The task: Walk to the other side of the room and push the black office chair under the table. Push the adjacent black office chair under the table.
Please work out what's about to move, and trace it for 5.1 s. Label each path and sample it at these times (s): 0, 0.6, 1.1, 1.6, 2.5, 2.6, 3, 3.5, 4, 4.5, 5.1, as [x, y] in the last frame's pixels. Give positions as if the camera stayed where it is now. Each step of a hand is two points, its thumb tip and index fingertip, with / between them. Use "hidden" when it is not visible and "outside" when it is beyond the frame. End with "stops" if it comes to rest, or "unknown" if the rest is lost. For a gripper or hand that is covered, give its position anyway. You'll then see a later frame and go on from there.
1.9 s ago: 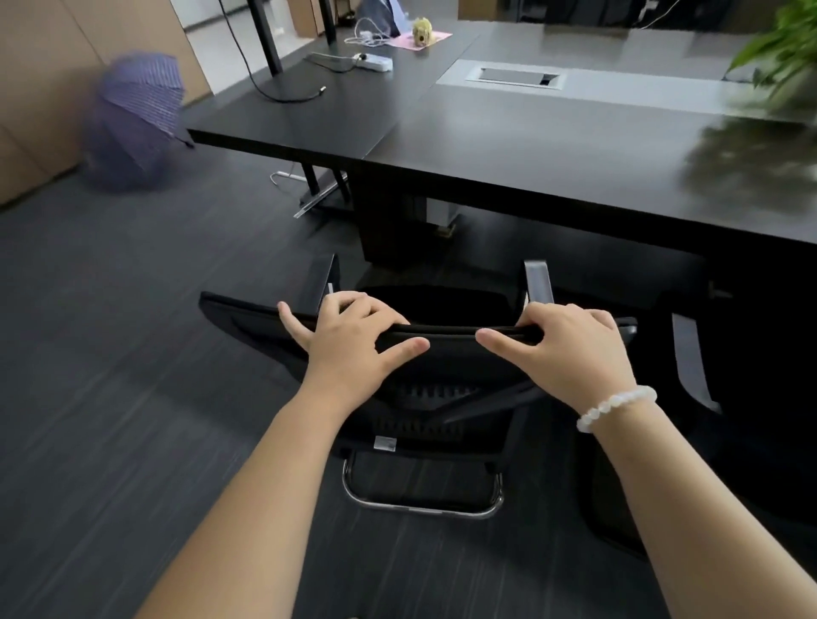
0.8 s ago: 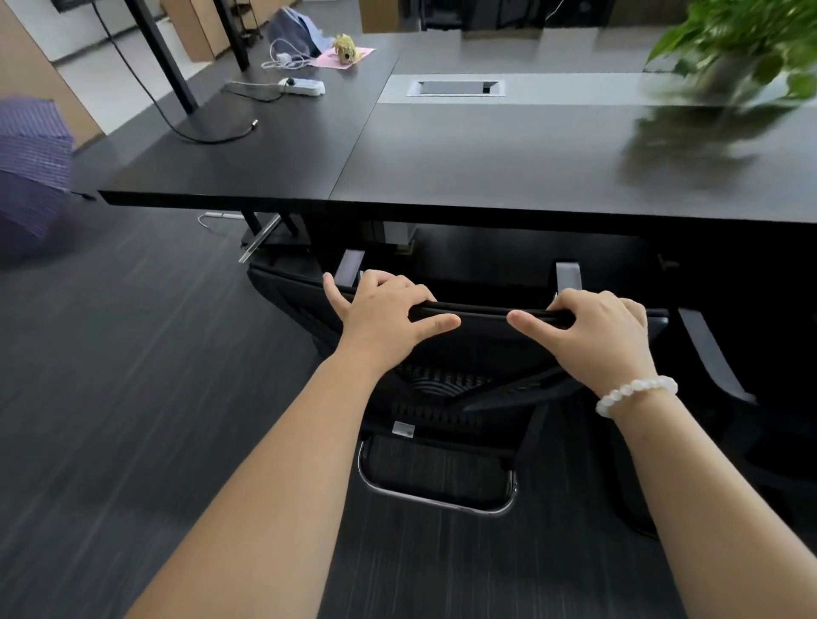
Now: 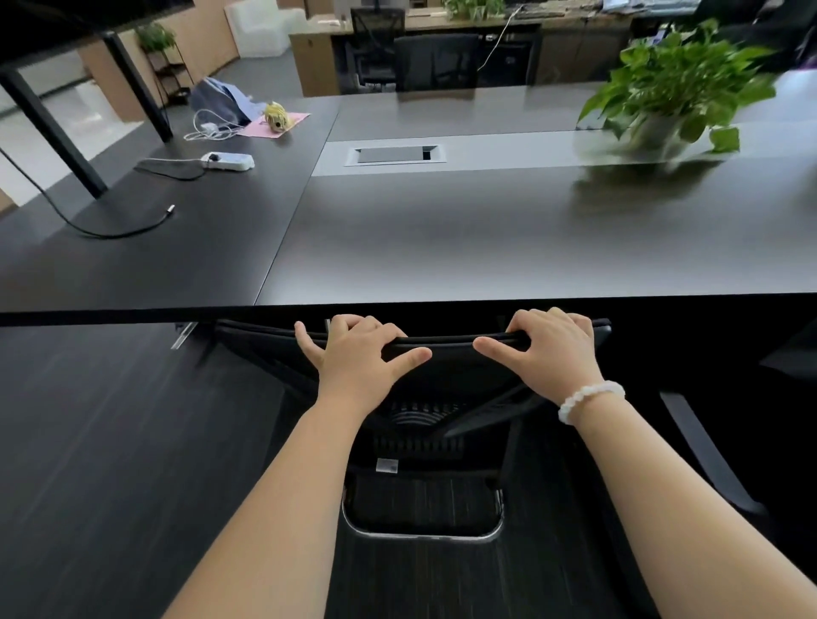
black mesh chair with chrome sled base: [424, 408] [420, 374] [426, 376] [440, 389] [484, 376] [486, 373] [488, 377] [475, 369] stops
black mesh chair with black sled base: [772, 459] [772, 459] [772, 459] [772, 459] [772, 459] [772, 459] [772, 459] [772, 459] [772, 459] [772, 459] [808, 516]
left hand: [429, 343]/[408, 335] [430, 285]/[409, 283] [436, 299]/[410, 288] [456, 324]/[428, 317] [539, 288]/[495, 286] [547, 285]/[498, 286] [553, 291]/[508, 287] [585, 256]/[583, 257] outside outside outside
right hand: [476, 336]/[509, 341] [467, 277]/[500, 289] [469, 284]/[500, 294] [493, 316]/[527, 327] [577, 273]/[606, 285] [583, 269]/[611, 281] [592, 275]/[607, 281] [689, 257]/[669, 259] outside outside outside

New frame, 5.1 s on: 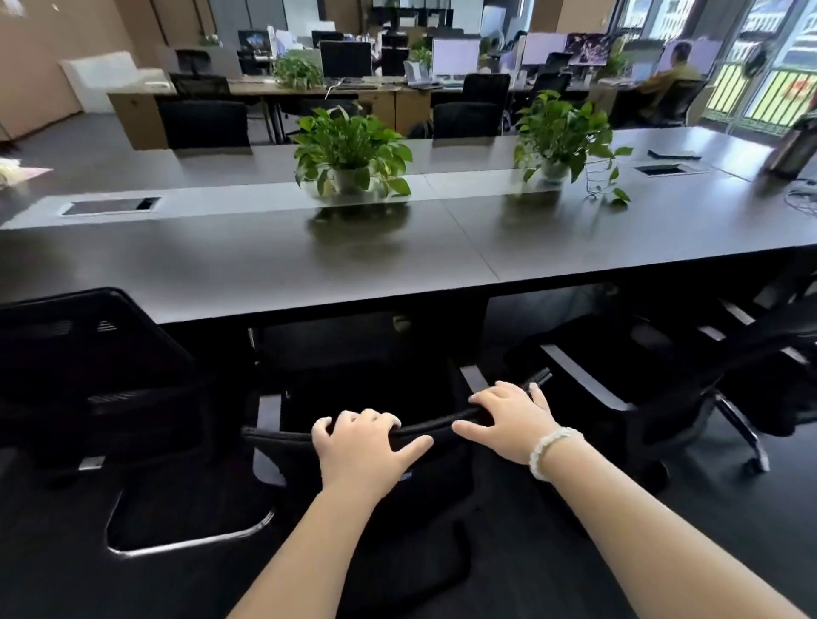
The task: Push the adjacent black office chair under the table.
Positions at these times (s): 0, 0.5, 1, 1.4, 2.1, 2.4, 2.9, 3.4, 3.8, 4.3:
black mesh chair with black sled base: [402, 479] [401, 457] [389, 414] [381, 380] [379, 360] [379, 361] [375, 355] stops
left hand: [428, 431]/[400, 417] [441, 397]/[407, 394] [411, 339]/[385, 344] [392, 295]/[373, 303] [380, 272]/[363, 280] [380, 274]/[362, 283] [380, 273]/[362, 264] [603, 236]/[607, 237] [797, 296]/[800, 298] outside
right hand: [453, 417]/[468, 393] [459, 386]/[469, 379] [431, 331]/[444, 333] [410, 292]/[424, 297] [396, 266]/[413, 275] [408, 260]/[416, 277] [413, 257]/[413, 257] [633, 247]/[619, 248] outside outside

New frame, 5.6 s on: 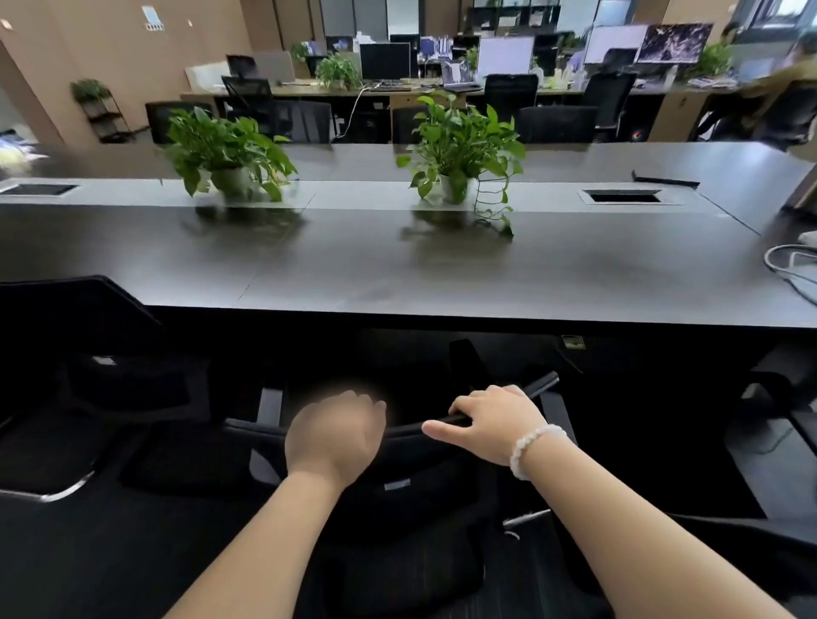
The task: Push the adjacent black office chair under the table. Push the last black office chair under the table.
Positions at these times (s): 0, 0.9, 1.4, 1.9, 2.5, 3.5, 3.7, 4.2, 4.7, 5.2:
black mesh chair with black sled base: [398, 482] [371, 413] [379, 392] [381, 399] [388, 404] [406, 385] [406, 385] [405, 387] [393, 384] [393, 384]
left hand: [375, 401]/[356, 434] [325, 319]/[319, 335] [343, 306]/[330, 315] [344, 316]/[333, 326] [358, 327]/[338, 332] [390, 294]/[367, 304] [391, 294]/[368, 304] [385, 300]/[381, 296] [373, 333]/[386, 336] [675, 340]/[681, 351]
right hand: [424, 424]/[451, 414] [362, 348]/[392, 345] [376, 322]/[401, 320] [377, 337]/[417, 342] [381, 334]/[420, 341] [416, 306]/[447, 300] [416, 306]/[449, 300] [416, 301]/[427, 304] [535, 295]/[510, 289] outside

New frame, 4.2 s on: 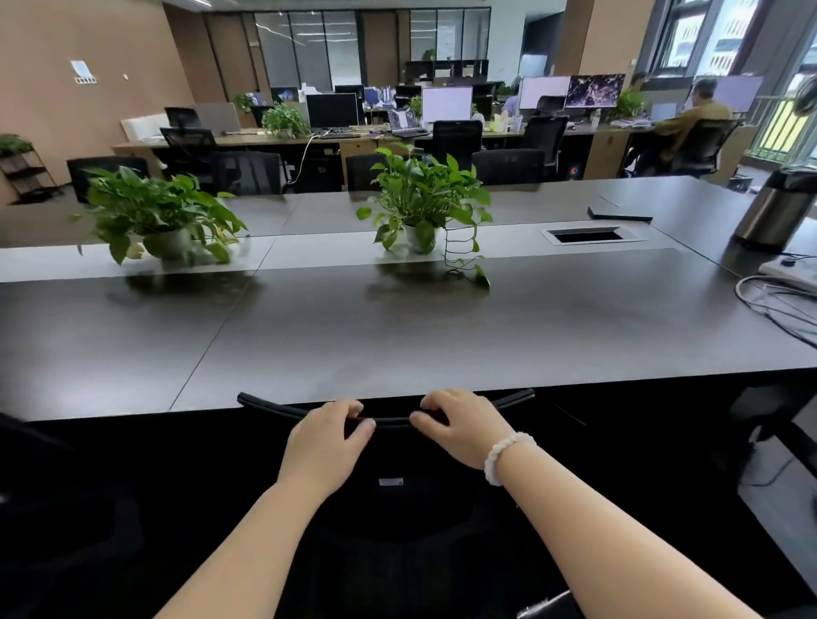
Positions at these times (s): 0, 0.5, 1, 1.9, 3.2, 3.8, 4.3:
black swivel chair with headrest: [721, 536] [721, 536] [721, 536] outside outside outside outside
left hand: [369, 414]/[362, 403] [368, 510]/[388, 513] outside outside outside outside outside
right hand: [411, 412]/[422, 407] [598, 438]/[566, 437] outside outside outside outside outside

